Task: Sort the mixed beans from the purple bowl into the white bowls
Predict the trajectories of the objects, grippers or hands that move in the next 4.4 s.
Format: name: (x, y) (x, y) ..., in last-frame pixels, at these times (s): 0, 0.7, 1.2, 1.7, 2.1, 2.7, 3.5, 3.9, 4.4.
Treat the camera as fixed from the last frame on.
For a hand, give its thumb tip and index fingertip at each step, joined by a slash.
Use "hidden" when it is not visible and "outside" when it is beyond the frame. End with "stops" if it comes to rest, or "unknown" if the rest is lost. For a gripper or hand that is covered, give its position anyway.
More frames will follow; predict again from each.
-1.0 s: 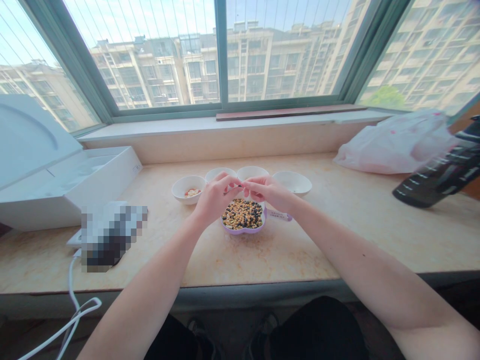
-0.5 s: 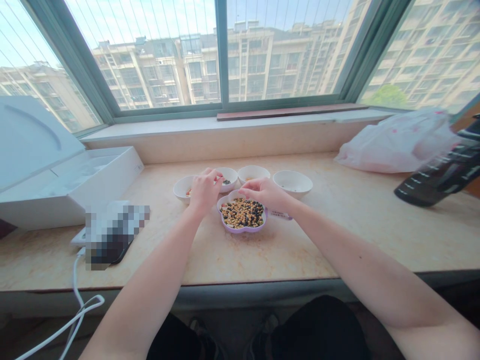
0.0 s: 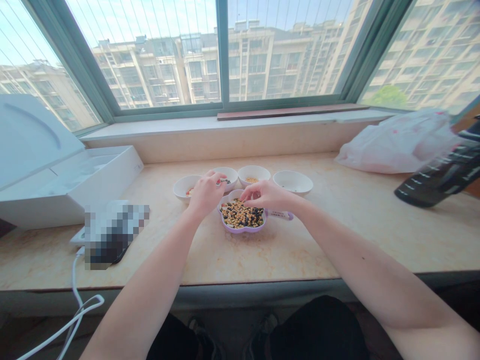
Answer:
small bean: hidden (242, 213) (245, 179) (257, 167) (258, 168) (247, 177) (242, 185) (236, 180) (211, 165)
left hand: (224, 183)/(227, 180) (233, 192)/(237, 193) (234, 194)/(238, 195) (234, 194)/(237, 196) (235, 195)/(238, 196) (236, 194)/(239, 196) (241, 188)/(244, 185) (235, 180)/(236, 181) (212, 164)/(216, 170)
right hand: (245, 206)/(241, 206) (245, 217)/(241, 220) (245, 184)/(240, 180) (258, 163)/(253, 163) (260, 160)/(253, 166) (246, 178)/(243, 180) (240, 185)/(241, 191) (241, 181)/(245, 193) (242, 181)/(244, 192)

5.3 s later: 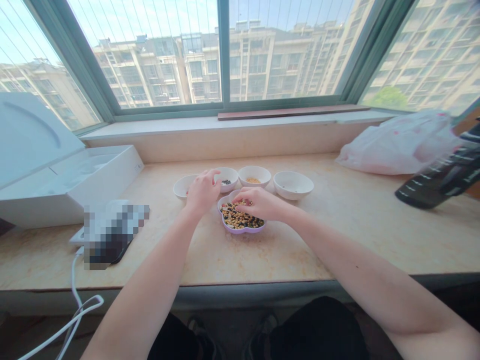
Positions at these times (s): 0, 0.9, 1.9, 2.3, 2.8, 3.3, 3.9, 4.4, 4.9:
pale peanut: hidden (234, 213) (265, 159) (256, 167) (242, 183) (224, 178) (195, 188) hidden hidden
left hand: (218, 181)/(221, 175) (229, 189)/(233, 185) (239, 197)/(241, 198) (237, 189)/(242, 188) (240, 186)/(242, 183) (225, 178)/(225, 181) (194, 190)/(194, 192) (217, 185)/(221, 184) (229, 191)/(234, 193)
right hand: (236, 208)/(231, 209) (235, 217)/(237, 223) (266, 156)/(267, 163) (253, 167)/(255, 172) (243, 184)/(242, 186) (243, 185)/(241, 186) (242, 207)/(238, 209) unknown

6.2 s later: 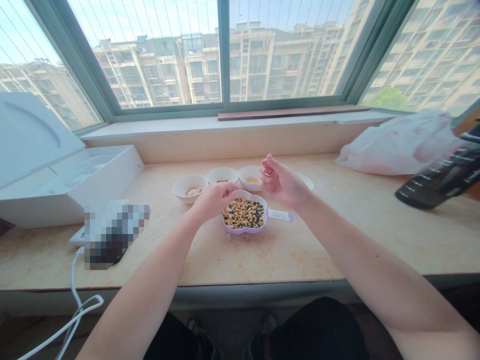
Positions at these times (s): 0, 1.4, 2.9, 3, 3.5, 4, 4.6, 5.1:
yellow soybean: (266, 158) (243, 187) hidden hidden hidden hidden hidden hidden
yellow soybean: hidden hidden (239, 212) (240, 211) (229, 178) (200, 161) (244, 193) (242, 192)
left hand: (236, 194)/(239, 196) (235, 191)/(237, 192) (236, 213)/(236, 220) (238, 212)/(237, 218) (231, 173)/(230, 185) (201, 157)/(205, 168) (243, 199)/(242, 200) (243, 194)/(241, 196)
right hand: (266, 154)/(265, 167) (242, 190)/(243, 190) (254, 181)/(251, 183) (254, 182)/(251, 183) (252, 182)/(250, 182) (244, 194)/(241, 197) (245, 192)/(243, 198) (243, 194)/(242, 202)

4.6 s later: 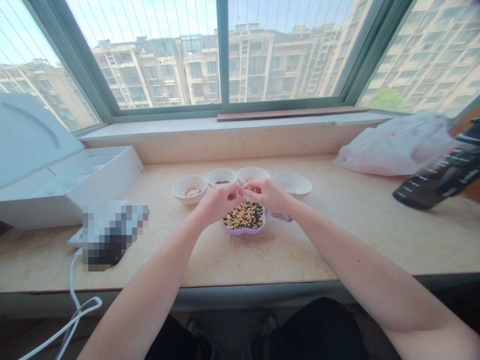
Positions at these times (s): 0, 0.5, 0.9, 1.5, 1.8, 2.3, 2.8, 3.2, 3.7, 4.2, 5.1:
yellow soybean: (243, 194) (241, 193) (243, 194) (259, 175) hidden hidden hidden hidden hidden hidden hidden
left hand: (242, 199)/(241, 201) (242, 195)/(240, 197) (242, 197)/(243, 197) (239, 206)/(242, 210) (242, 209)/(245, 213) (238, 211)/(247, 216) (238, 214)/(241, 219) (237, 213)/(241, 218) (250, 216)/(251, 218) (246, 217)/(254, 217) (246, 218)/(253, 223)
right hand: (244, 193)/(242, 198) (242, 195)/(241, 203) (240, 196)/(243, 202) (260, 178)/(256, 177) (258, 178)/(254, 177) (247, 187)/(247, 190) (247, 188)/(245, 191) stops

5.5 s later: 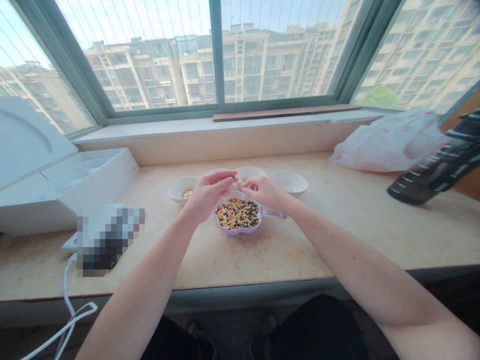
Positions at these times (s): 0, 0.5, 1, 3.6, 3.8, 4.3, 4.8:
small black bean: (235, 179) (217, 166) (228, 181) hidden hidden hidden hidden
yellow soybean: hidden hidden hidden hidden hidden (237, 209) (242, 184)
left hand: (235, 180)/(237, 175) (217, 166)/(219, 163) (229, 182)/(230, 182) (226, 187)/(230, 186) stops
right hand: (243, 190)/(242, 194) (243, 192)/(242, 197) (244, 193)/(244, 198) (241, 213)/(241, 217) (240, 213)/(236, 217) (237, 209)/(243, 216) (239, 184)/(242, 198)

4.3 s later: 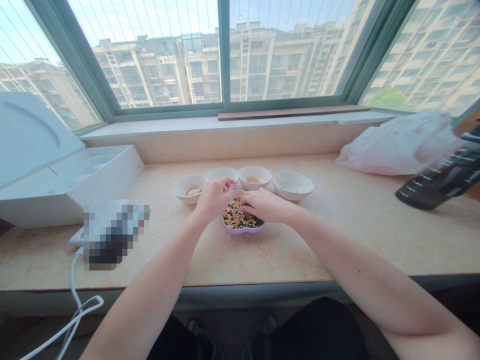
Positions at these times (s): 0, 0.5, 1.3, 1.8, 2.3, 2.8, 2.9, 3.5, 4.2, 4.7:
yellow soybean: (241, 208) (247, 184) (249, 178) (247, 181) (259, 172) hidden hidden hidden hidden hidden
small bean: hidden hidden hidden hidden hidden hidden hidden hidden (238, 210) (229, 171)
left hand: (232, 187)/(236, 186) (229, 186)/(233, 183) (228, 187)/(232, 184) (233, 187)/(233, 188) (231, 192)/(234, 193) (229, 192)/(233, 196) (230, 197)/(233, 201) (232, 210)/(234, 216) (234, 211)/(235, 218) (230, 170)/(230, 177)
right hand: (241, 208)/(246, 215) (244, 183)/(247, 197) (248, 181)/(251, 187) (245, 183)/(246, 184) (260, 173)/(258, 174) (247, 185)/(245, 186) (246, 187)/(243, 189) (243, 194)/(242, 198) stops

